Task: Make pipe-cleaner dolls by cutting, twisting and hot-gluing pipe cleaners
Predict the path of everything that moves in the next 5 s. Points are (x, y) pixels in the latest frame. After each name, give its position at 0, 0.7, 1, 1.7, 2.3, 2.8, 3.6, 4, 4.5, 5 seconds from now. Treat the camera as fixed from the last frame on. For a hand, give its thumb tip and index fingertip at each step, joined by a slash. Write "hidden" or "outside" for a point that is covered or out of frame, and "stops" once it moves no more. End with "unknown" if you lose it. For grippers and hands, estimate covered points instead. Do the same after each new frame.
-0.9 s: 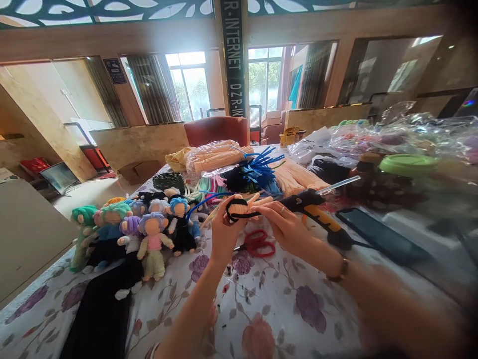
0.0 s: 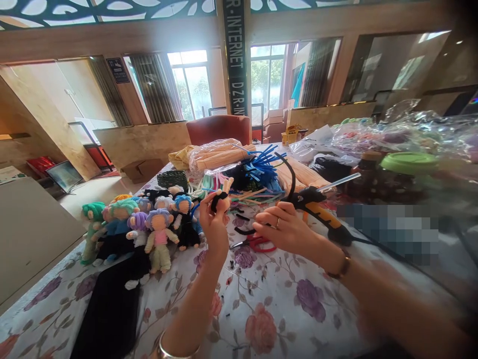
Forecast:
peach pipe-cleaner doll with black hair: (223, 199) (231, 200) (237, 200) (251, 204) stops
long black pipe cleaner: (267, 217) (259, 212) (267, 210) (272, 213) (276, 207) stops
left hand: (224, 199)/(217, 195) (232, 200)/(226, 193) (236, 202)/(232, 193) (258, 213)/(251, 197) (257, 215)/(259, 198) (255, 212)/(259, 200) unknown
right hand: (258, 228)/(253, 231) (268, 213)/(259, 215) (265, 212)/(256, 212) (265, 215)/(266, 226) (265, 213)/(269, 226) (263, 213)/(269, 226) (261, 213)/(260, 218) (264, 209)/(264, 210) stops

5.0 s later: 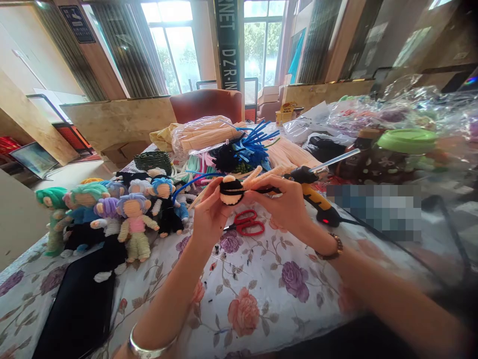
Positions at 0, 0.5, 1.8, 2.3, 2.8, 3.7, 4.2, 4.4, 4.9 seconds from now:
peach pipe-cleaner doll with black hair: (235, 187) (233, 188) (237, 192) (239, 193) stops
long black pipe cleaner: (261, 190) (259, 190) (248, 212) (258, 200) (260, 193) (261, 193) stops
left hand: (220, 187)/(221, 179) (220, 187)/(220, 176) (223, 191)/(221, 173) (228, 194)/(226, 179) (226, 194)/(223, 178) (229, 195)/(225, 178) stops
right hand: (246, 194)/(249, 191) (247, 193)/(246, 194) (250, 212)/(247, 212) (261, 201)/(256, 203) (253, 194)/(251, 194) stops

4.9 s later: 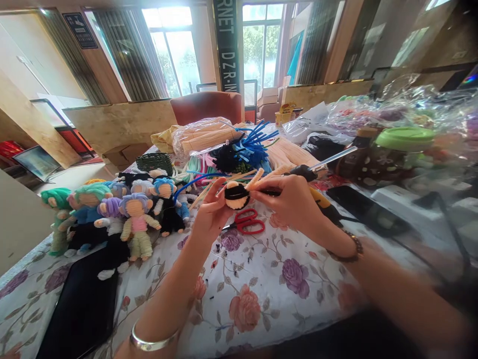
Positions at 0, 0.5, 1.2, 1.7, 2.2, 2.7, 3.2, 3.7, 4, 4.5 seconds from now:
peach pipe-cleaner doll with black hair: (240, 193) (240, 193) (246, 190) (237, 187) (227, 194) (218, 200) stops
long black pipe cleaner: (264, 191) (265, 191) (261, 195) (251, 191) (246, 202) (245, 199) (240, 198) (245, 179) (245, 176) (251, 172)
left hand: (228, 195)/(225, 179) (226, 198)/(224, 181) (240, 196)/(235, 184) (238, 193)/(230, 178) unknown
right hand: (254, 193)/(249, 193) (254, 192)/(248, 193) (255, 193)/(256, 197) (258, 189)/(258, 191) (254, 199)/(255, 200) (271, 207)/(255, 202) (251, 203)/(245, 204) (247, 225)/(245, 223) (245, 216)/(252, 224) (235, 208)/(250, 227)

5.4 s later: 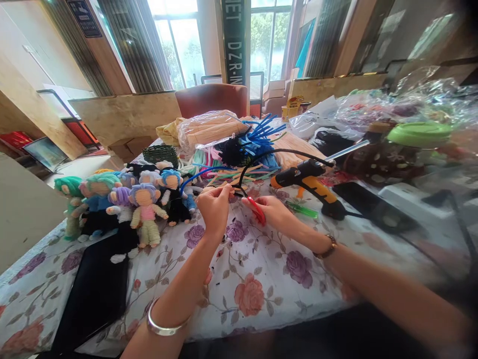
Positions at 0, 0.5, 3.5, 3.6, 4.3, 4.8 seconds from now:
long black pipe cleaner: (260, 156) (249, 159) (235, 173) (234, 174) (232, 176) (231, 175)
red-handled scissors: (253, 206) (244, 203) hidden (241, 204) (238, 204) (247, 201)
left hand: (229, 183)/(235, 189) (220, 183)/(224, 189) (219, 186)/(220, 190) (218, 187)/(220, 190) (222, 189)/(225, 189) (222, 187)/(227, 188)
right hand: (241, 199)/(255, 216) (229, 196)/(246, 210) unknown

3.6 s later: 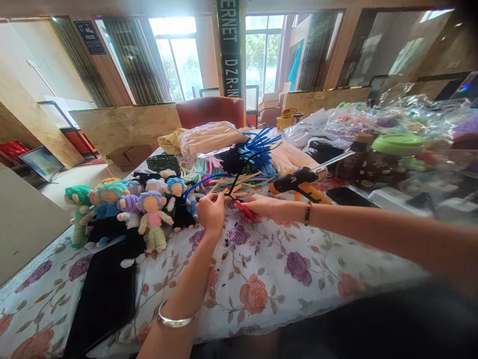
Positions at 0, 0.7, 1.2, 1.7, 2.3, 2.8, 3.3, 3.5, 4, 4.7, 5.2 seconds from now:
red-handled scissors: (243, 208) (240, 209) (249, 205) (248, 207) (247, 208) (247, 208) (249, 208) (249, 210) (257, 221) (260, 224) (260, 224)
left hand: (221, 193)/(222, 196) (225, 195)/(228, 195) (225, 193)/(229, 194) (226, 194)/(231, 195) (228, 193)/(232, 193) (229, 194)/(232, 194) (227, 194)/(231, 194) stops
right hand: (235, 207)/(246, 213) (238, 206)/(246, 215) (241, 199)/(246, 211) (240, 200)/(245, 213) (239, 200)/(245, 213) (237, 200)/(246, 214) (238, 202)/(248, 215) (240, 205)/(250, 216) (257, 225)/(259, 228) (363, 207)/(357, 199) (387, 208)/(388, 213)

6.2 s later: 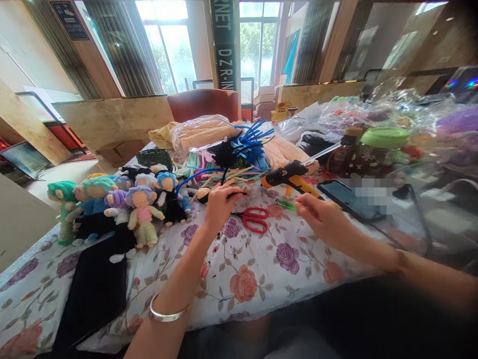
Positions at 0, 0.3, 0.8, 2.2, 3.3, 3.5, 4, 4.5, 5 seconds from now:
red-handled scissors: (250, 217) (250, 217) (250, 217) (250, 217) (250, 217) (248, 217) (248, 211) (253, 204) (250, 205)
left hand: (242, 194)/(245, 192) (247, 197)/(249, 196) (248, 196)/(249, 194) (232, 188)/(228, 179) (222, 182)/(218, 178) (219, 182)/(215, 176) (221, 182)/(216, 177) (221, 182)/(219, 179) (223, 179)/(227, 179)
right hand: (297, 205)/(296, 209) (250, 195)/(250, 201) (248, 194)/(249, 199) (250, 195)/(251, 197) (258, 200)/(256, 201) (242, 215)/(250, 216) (248, 213)/(255, 214) (242, 201)/(249, 209) (239, 202)/(246, 212)

